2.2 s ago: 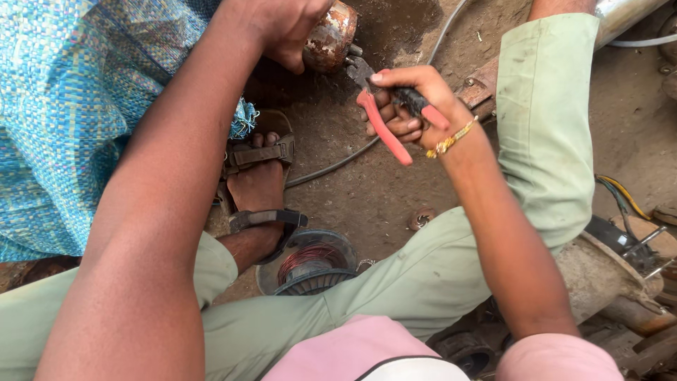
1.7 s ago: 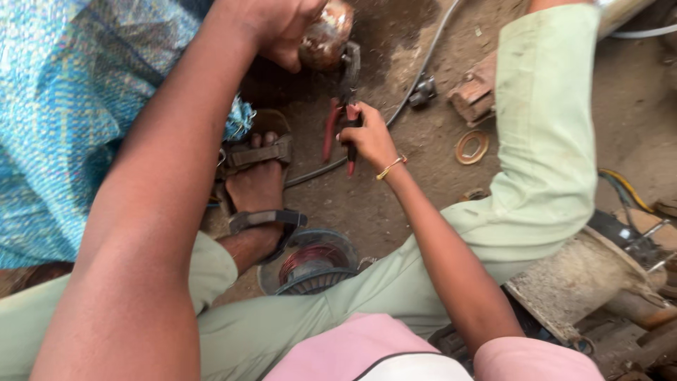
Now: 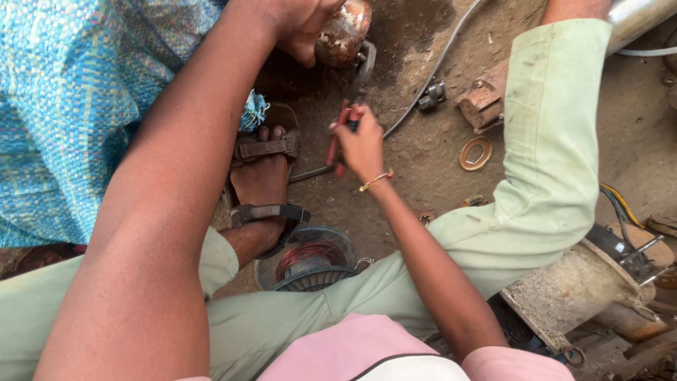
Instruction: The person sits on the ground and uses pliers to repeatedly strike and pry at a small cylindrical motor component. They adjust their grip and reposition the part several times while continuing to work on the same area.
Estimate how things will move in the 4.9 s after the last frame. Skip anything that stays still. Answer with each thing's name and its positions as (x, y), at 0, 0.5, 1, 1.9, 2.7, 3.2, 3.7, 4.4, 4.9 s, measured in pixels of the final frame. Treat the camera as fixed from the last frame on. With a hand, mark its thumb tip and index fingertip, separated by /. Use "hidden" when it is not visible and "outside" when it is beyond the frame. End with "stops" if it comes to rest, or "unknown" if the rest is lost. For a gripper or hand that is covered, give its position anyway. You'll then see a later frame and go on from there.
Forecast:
red-handled pliers: (351, 108) (355, 115) (362, 124) (365, 106) (359, 106) (355, 96) (343, 96) (322, 135) (358, 126)
rusty cylindrical motor component: hidden hidden hidden (341, 27) (349, 18) (341, 12) (336, 12) (332, 19) (334, 14)
right hand: (337, 125)/(348, 120) (347, 119)/(349, 116) (360, 147)/(351, 122) (352, 103)/(357, 122) (356, 93)/(358, 105) (348, 104)/(354, 108) (332, 97)/(342, 96) (322, 136)/(329, 128) (359, 146)/(366, 132)

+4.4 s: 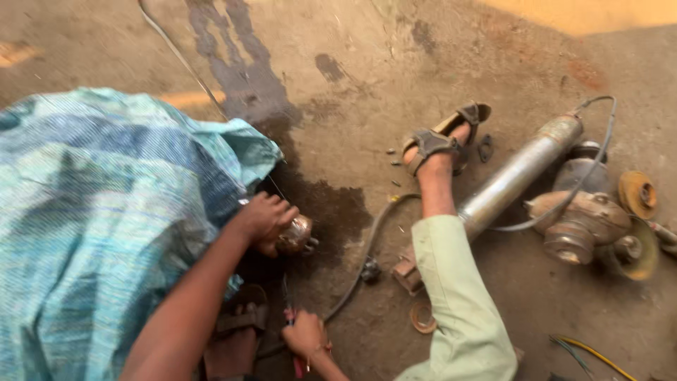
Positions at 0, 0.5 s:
red-handled pliers: (291, 321) (322, 309)
right hand: (291, 321)/(298, 314) (324, 328)/(331, 315)

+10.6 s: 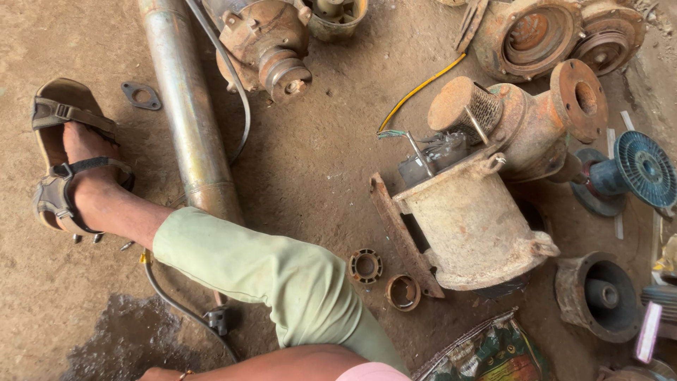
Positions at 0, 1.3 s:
left hand: (159, 375)/(106, 342) outside
right hand: (70, 218)/(78, 219) outside

